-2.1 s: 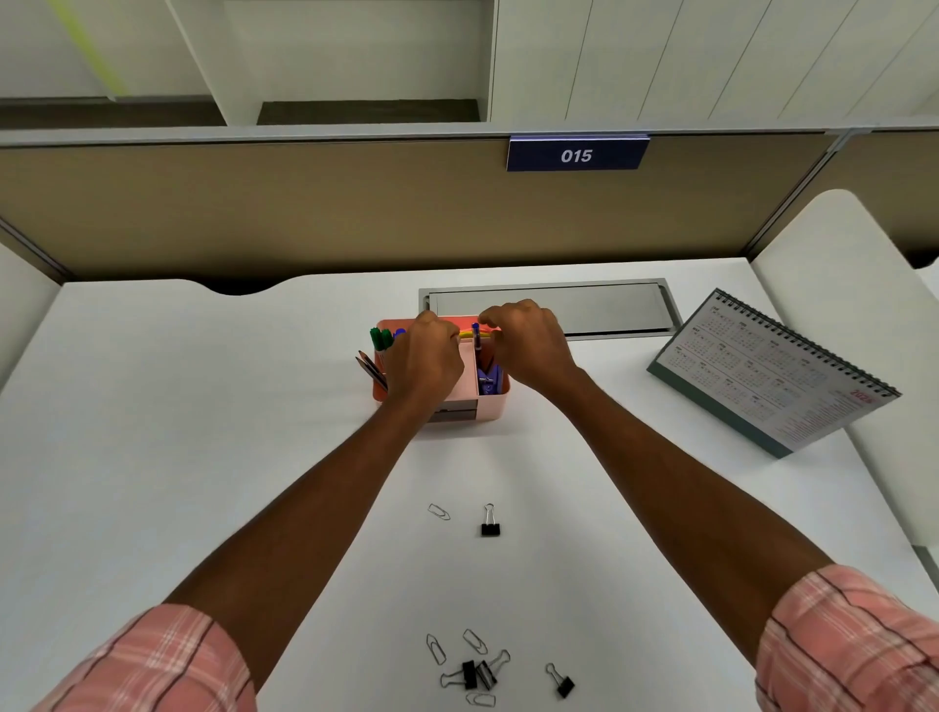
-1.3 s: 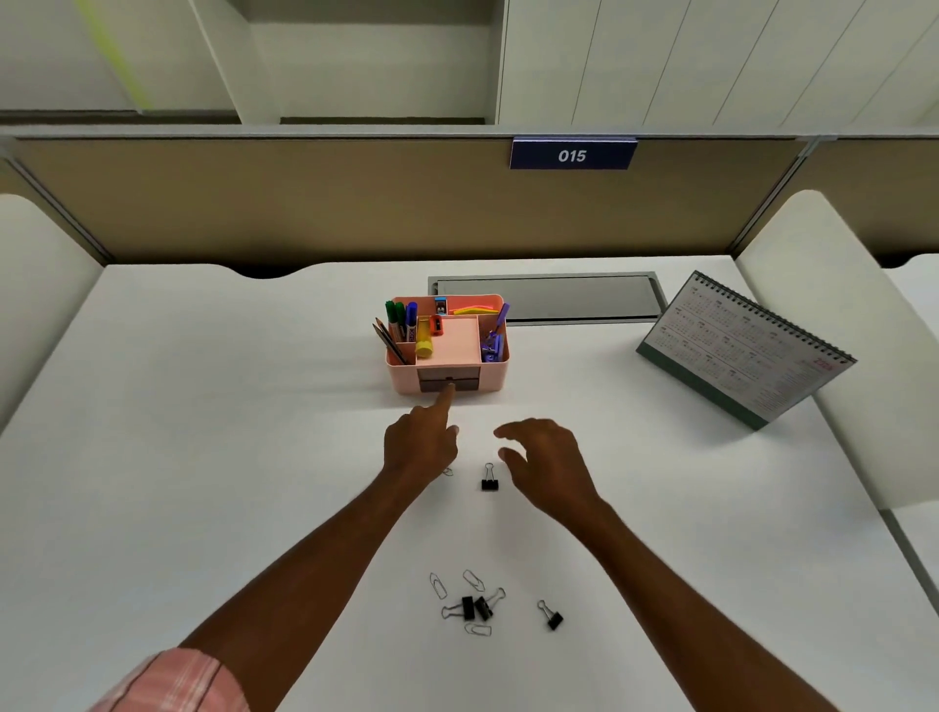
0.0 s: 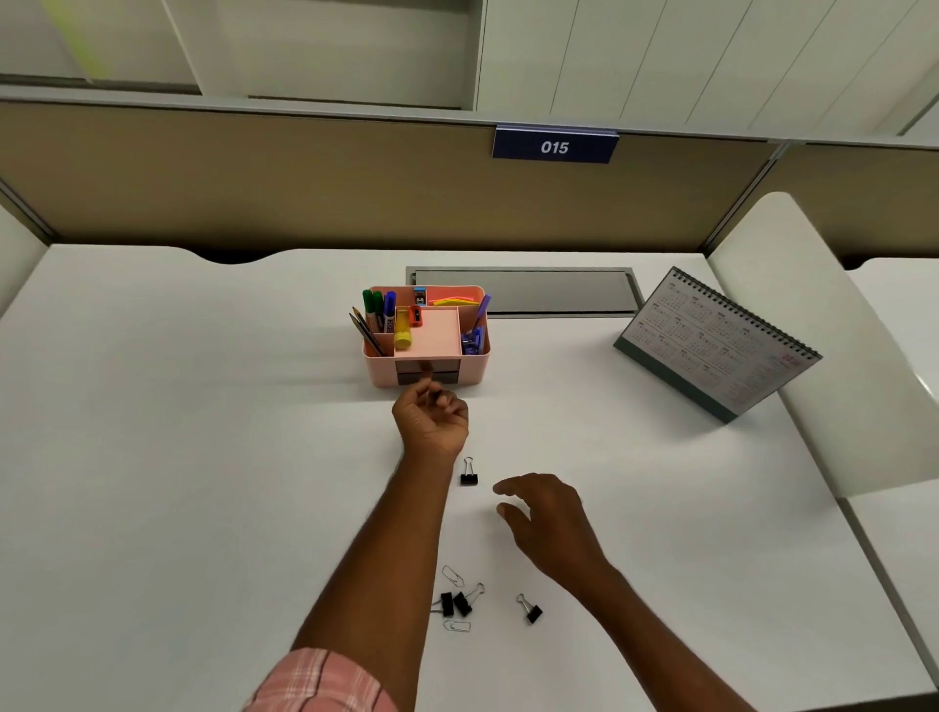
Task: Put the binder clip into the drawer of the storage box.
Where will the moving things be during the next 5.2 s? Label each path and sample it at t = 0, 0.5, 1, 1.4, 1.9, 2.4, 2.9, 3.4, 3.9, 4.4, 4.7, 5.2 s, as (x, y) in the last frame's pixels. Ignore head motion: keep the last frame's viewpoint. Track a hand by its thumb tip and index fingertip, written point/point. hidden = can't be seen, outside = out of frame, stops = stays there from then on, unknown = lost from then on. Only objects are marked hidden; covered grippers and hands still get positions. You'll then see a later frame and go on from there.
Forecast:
upper clear plastic drawer: (427, 367) (428, 371) (428, 381) stops
black binder clip: (531, 611) (531, 611) (531, 611) (531, 611) (531, 611) (528, 615) (503, 578) (454, 388) (434, 378) (433, 380) stops
black binder clip: (446, 603) (446, 603) (446, 603) (446, 603) (446, 603) (446, 603) (446, 606) (446, 604) (441, 602) (442, 599) (438, 592) (415, 376)
left hand: (439, 384)/(439, 382) (434, 384)/(441, 387) (431, 382)/(442, 397) (429, 391)/(443, 408) (438, 435)/(439, 445) (435, 559)/(433, 548) (453, 631)/(448, 596) (457, 620)/(446, 598) (454, 616)/(440, 593) (454, 613)/(441, 589) (448, 607)/(437, 584) (422, 377)/(405, 368)
right hand: (503, 504)/(496, 487) (516, 513)/(509, 499) (520, 532)/(515, 517) (516, 541)/(511, 525) (529, 572)/(523, 550) (521, 632)/(522, 609) (504, 593)/(498, 580) (437, 398)/(439, 388) (428, 382)/(430, 379) (428, 384)/(431, 379) (459, 394)/(461, 395) (479, 477)/(487, 476)

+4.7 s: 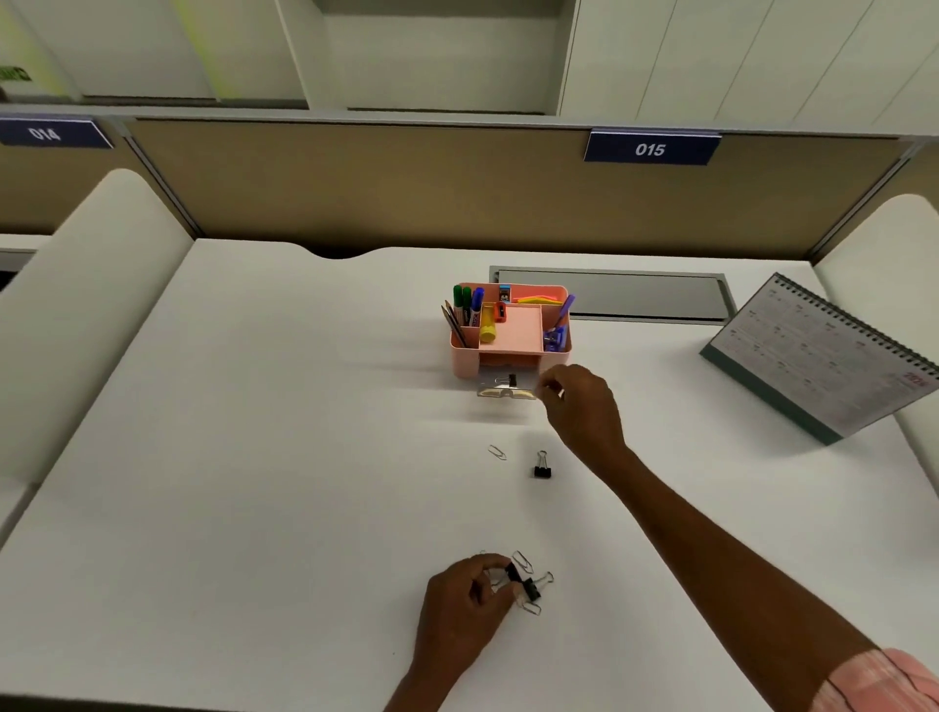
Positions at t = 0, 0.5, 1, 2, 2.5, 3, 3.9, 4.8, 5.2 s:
black binder clip: (511, 573) (502, 367) (505, 370) (510, 374) hidden hidden hidden hidden hidden
black binder clip: (543, 468) (543, 468) (545, 463) (561, 406) (525, 371) (521, 379) hidden hidden hidden
black binder clip: (531, 589) (531, 589) (531, 589) (530, 583) (533, 588) (533, 586) (504, 373) hidden hidden
left hand: (520, 588)/(511, 566) (509, 369)/(492, 359) (516, 374)/(495, 370) (549, 591)/(533, 567) (547, 605)/(537, 575) (546, 597)/(536, 572) (510, 374)/(507, 364) (477, 380)/(512, 392) (479, 357)/(513, 368)
right hand: (541, 389)/(543, 389) (554, 471)/(561, 471) (528, 462)/(562, 459) (555, 417)/(567, 411) (523, 375)/(539, 367) (523, 374)/(539, 363) (551, 512)/(575, 503) stops

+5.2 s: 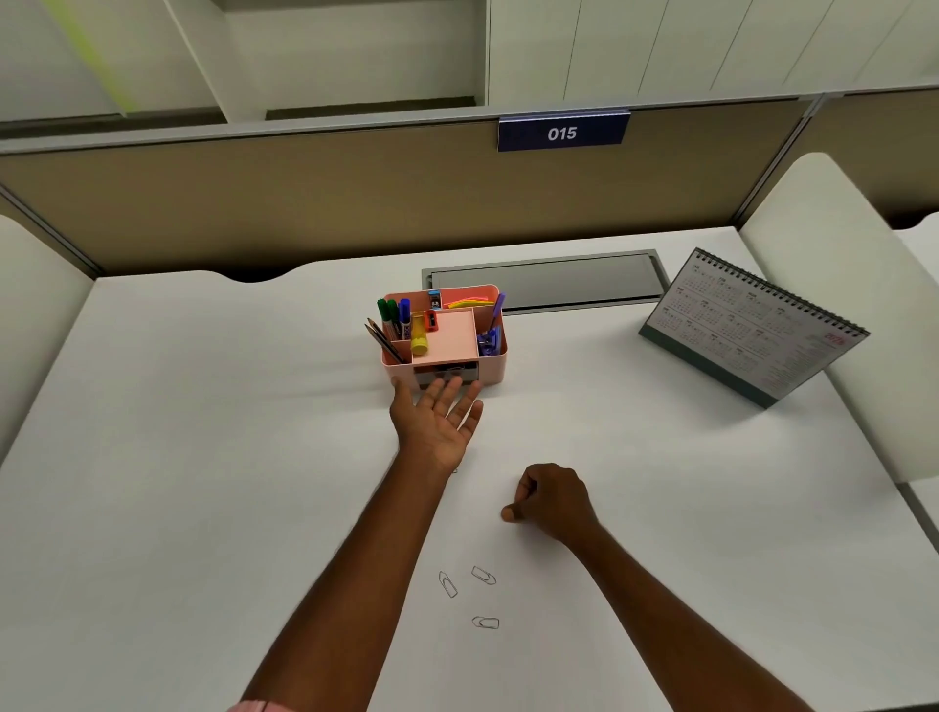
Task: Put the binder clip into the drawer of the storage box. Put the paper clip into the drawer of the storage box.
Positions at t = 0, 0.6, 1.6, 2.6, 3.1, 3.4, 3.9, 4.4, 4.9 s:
lower clear plastic drawer: hidden (447, 381) (447, 381) (449, 391) (449, 402) stops
metal paper clip: (483, 575) (483, 575) (483, 575) (483, 575) (483, 575) (483, 575) (483, 575) (476, 578) (470, 540)
left hand: (408, 375)/(449, 379) (419, 378)/(460, 383) (469, 406)/(446, 391) (464, 435)/(439, 389) (465, 455)/(439, 406) (449, 496)/(442, 471) (452, 606)/(444, 576) (448, 595)/(446, 597) (434, 624)/(439, 623)
right hand: (507, 519)/(528, 506) (505, 518)/(527, 504) (502, 516)/(525, 503) (506, 517)/(528, 505) (505, 517)/(526, 506) (506, 519)/(528, 507) (522, 546)/(512, 542) (515, 630)/(497, 613) (532, 640)/(505, 628)

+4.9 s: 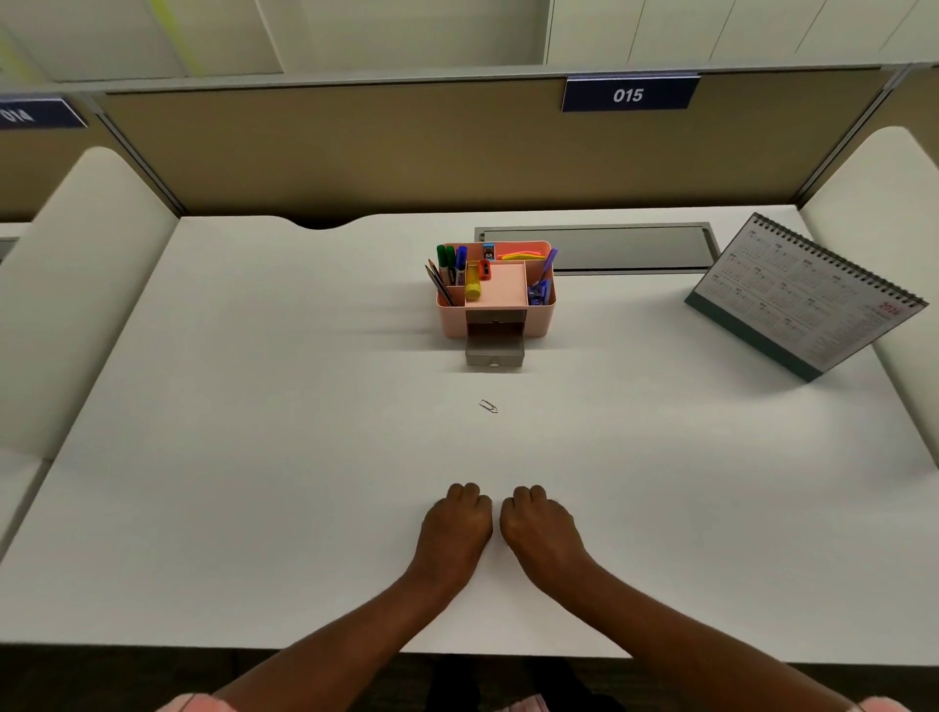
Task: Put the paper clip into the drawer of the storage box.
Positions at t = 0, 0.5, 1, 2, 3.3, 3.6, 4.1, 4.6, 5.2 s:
metal paper clip: (507, 470) (505, 436) (503, 402) hidden hidden hidden hidden hidden hidden
metal paper clip: (515, 542) (515, 542) (515, 542) (515, 542) (511, 543) (509, 544) hidden hidden (524, 437)
left hand: (468, 541)/(474, 537) (478, 520)/(480, 517) (483, 501)/(482, 506) (482, 495)/(479, 502) (492, 332)/(482, 336) (492, 333)/(482, 337) (512, 358)/(510, 356) (492, 401)/(493, 398) (482, 405)/(481, 411)
right hand: (558, 560)/(534, 546) (536, 524)/(527, 515) (513, 399)/(515, 406) (502, 344)/(505, 342) (577, 590)/(560, 578) (560, 584)/(549, 570) (569, 597)/(547, 581) (564, 572)/(542, 557) (533, 439)/(545, 442)

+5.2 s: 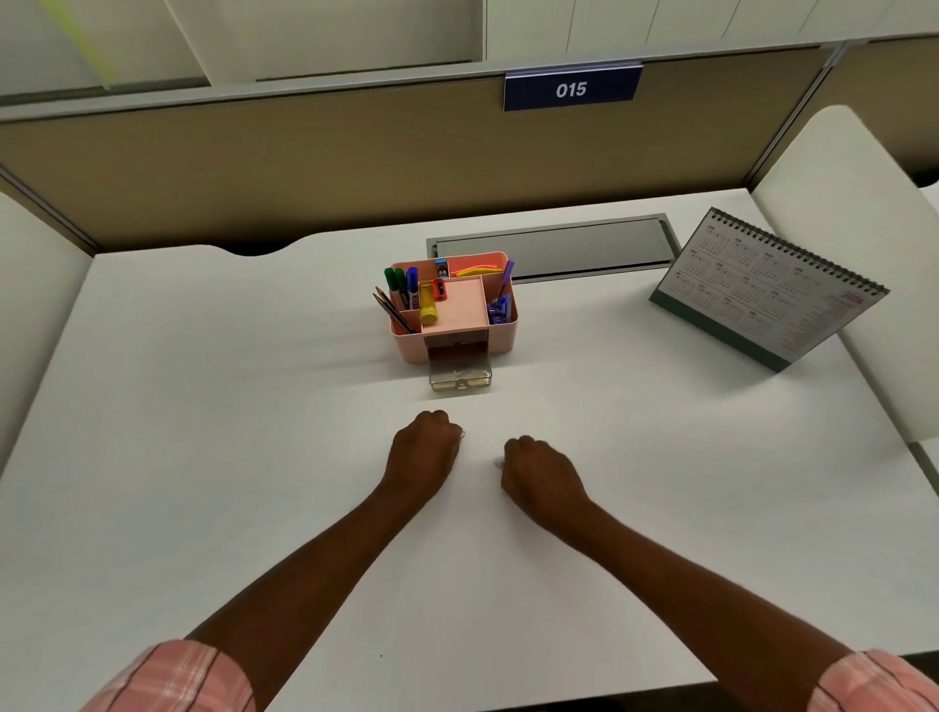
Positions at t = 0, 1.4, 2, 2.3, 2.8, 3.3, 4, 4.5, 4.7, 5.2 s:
lower clear plastic drawer: (459, 374) (459, 374) (459, 374) (459, 374) (459, 374) (459, 374) (460, 372) (459, 358) stops
left hand: (451, 437)/(451, 442) (429, 439)/(444, 434) (446, 452)/(449, 443) (458, 393)/(456, 395) (453, 360)/(452, 365) (417, 365)/(424, 357) (403, 376)/(436, 390) (400, 357)/(437, 369) (399, 350)/(438, 362) (403, 352)/(439, 356)
right hand: (508, 466)/(521, 469) (481, 379)/(483, 383) (491, 443)/(491, 442) (498, 461)/(498, 463) (498, 460)/(495, 457) (500, 449)/(496, 442) (483, 393)/(482, 386) (479, 372)/(481, 369) (480, 367)/(479, 363) (479, 360)/(473, 353)

